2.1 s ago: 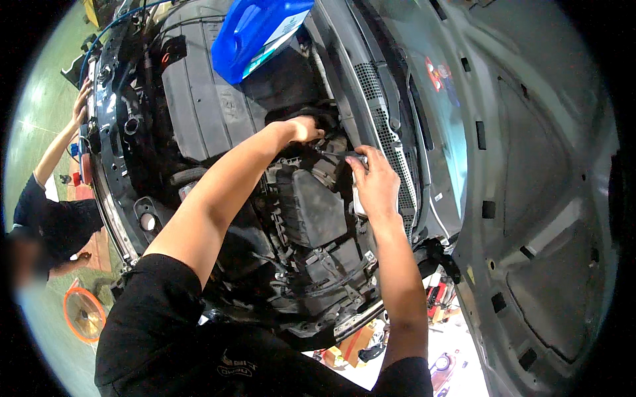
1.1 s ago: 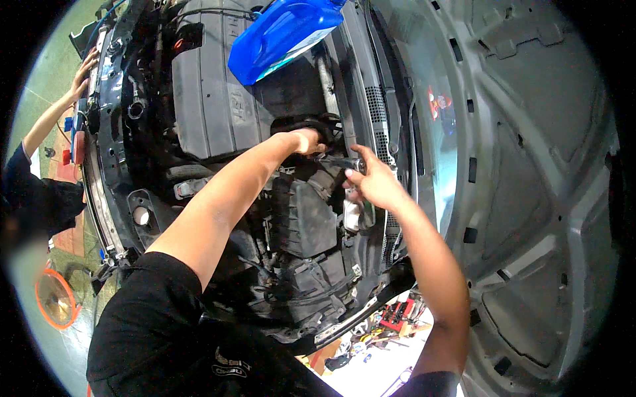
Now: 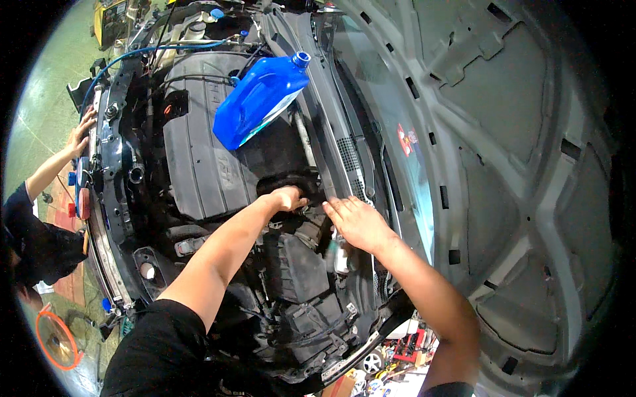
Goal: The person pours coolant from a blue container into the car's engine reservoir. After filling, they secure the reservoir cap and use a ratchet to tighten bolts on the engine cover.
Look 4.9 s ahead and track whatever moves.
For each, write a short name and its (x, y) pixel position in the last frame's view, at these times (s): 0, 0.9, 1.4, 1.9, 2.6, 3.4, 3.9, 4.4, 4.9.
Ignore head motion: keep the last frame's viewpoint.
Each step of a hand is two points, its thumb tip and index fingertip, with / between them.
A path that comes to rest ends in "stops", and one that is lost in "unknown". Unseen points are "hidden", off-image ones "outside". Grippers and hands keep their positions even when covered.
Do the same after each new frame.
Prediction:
green-handled ratchet with extension: (322, 207) (312, 206) (320, 192) (329, 179) (306, 212) (320, 233) (322, 221) (319, 229) (319, 237)
left hand: (308, 202)/(296, 202) (304, 202)/(294, 199) (299, 202)/(296, 199) (304, 199)/(294, 197) (282, 203)/(287, 191) (213, 333)/(217, 328) (221, 334)/(224, 326) stops
right hand: (334, 225)/(329, 203) (321, 210)/(325, 204) (315, 220)/(320, 218) (323, 200)/(329, 205) (328, 218)/(334, 216) (328, 219)/(327, 205) (325, 220)/(335, 212) (324, 223)/(331, 214) (326, 218)/(327, 212)

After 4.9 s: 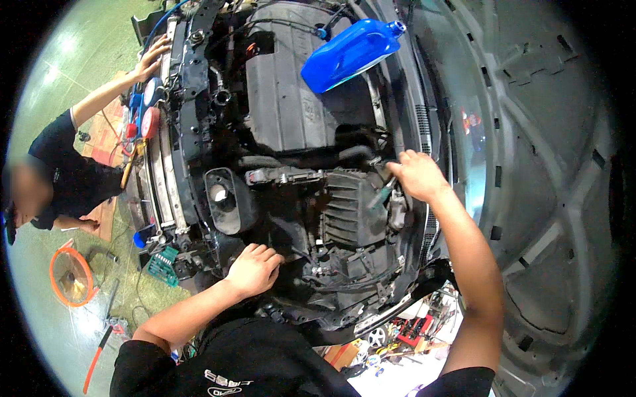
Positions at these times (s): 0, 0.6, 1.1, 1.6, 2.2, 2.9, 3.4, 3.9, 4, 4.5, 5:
green-handled ratchet with extension: (389, 186) (393, 158) (391, 154) (395, 157) (400, 154) (380, 180) (390, 176) (384, 173) (386, 180) (380, 174) (377, 173)
left hand: (276, 270)/(280, 261) (275, 267)/(278, 259) (282, 266)/(283, 258) (283, 263)/(282, 255) (279, 262)/(277, 255) (284, 174)/(288, 166) (324, 162)/(315, 164) (324, 162)/(315, 164) (322, 163)/(313, 165) (306, 156)/(297, 159) (301, 153)/(293, 157)
right hand: (399, 169)/(399, 165) (401, 162)/(411, 168) (399, 164)/(409, 162) (405, 159)/(409, 159) (408, 159)/(414, 157) (381, 185)/(385, 179) (388, 181)/(392, 176) (387, 179)/(390, 175) (384, 180)/(389, 177) (381, 177)/(385, 173) (377, 175)/(381, 171)

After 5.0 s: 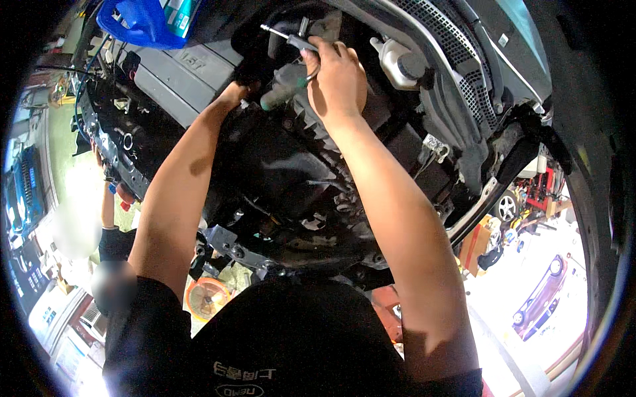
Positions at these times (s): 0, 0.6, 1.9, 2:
left hand: (260, 87)/(260, 95) (254, 91)/(255, 99) (230, 77)/(245, 45) (230, 77)/(245, 46)

